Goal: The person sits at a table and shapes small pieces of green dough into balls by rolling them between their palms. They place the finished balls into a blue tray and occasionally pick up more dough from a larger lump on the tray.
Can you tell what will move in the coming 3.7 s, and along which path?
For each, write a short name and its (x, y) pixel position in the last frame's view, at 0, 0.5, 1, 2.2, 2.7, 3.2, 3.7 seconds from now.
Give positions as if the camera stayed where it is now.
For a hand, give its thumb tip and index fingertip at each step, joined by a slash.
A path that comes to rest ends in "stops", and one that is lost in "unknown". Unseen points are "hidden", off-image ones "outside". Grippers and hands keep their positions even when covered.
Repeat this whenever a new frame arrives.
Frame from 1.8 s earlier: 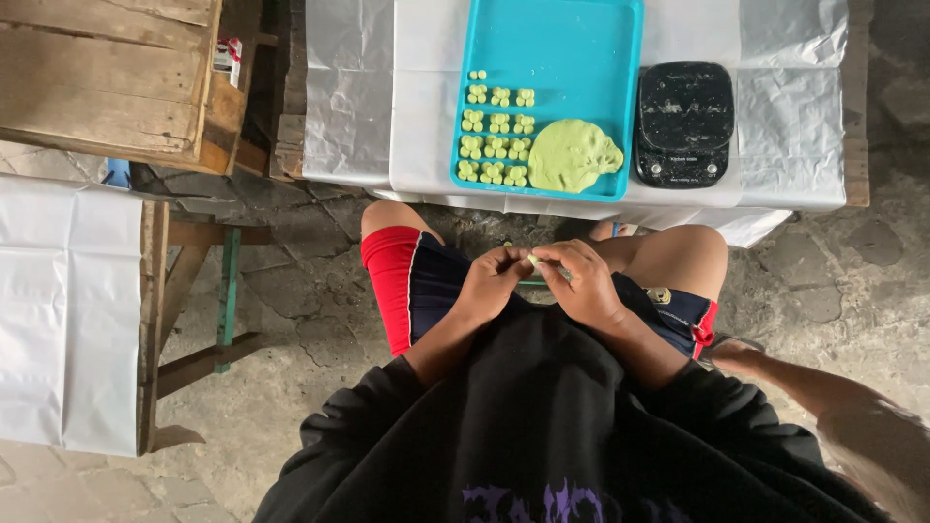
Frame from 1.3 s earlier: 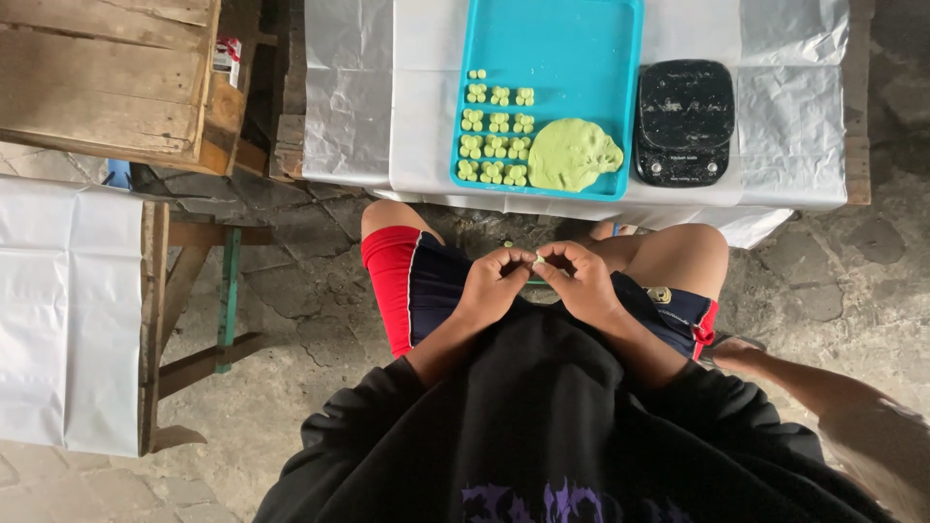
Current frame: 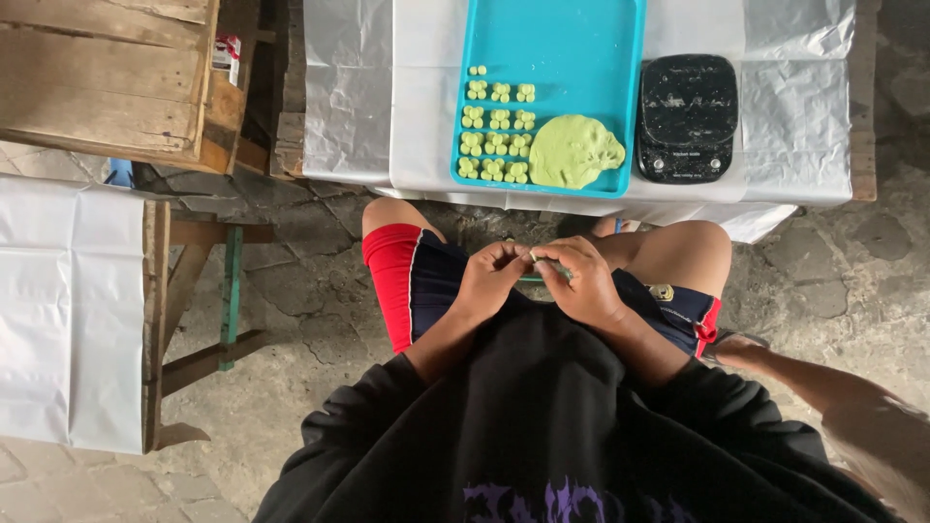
left hand: (533, 253)/(536, 260) (536, 256)/(536, 257) (535, 258)/(534, 252) (516, 240)/(541, 240) (555, 244)/(570, 217) (472, 213)/(546, 184) (466, 279)/(514, 206)
right hand: (541, 259)/(536, 249) (545, 255)/(543, 249) (542, 258)/(546, 243) (533, 261)/(531, 261) (512, 289)/(548, 202) (493, 351)/(513, 230) (481, 325)/(495, 203)

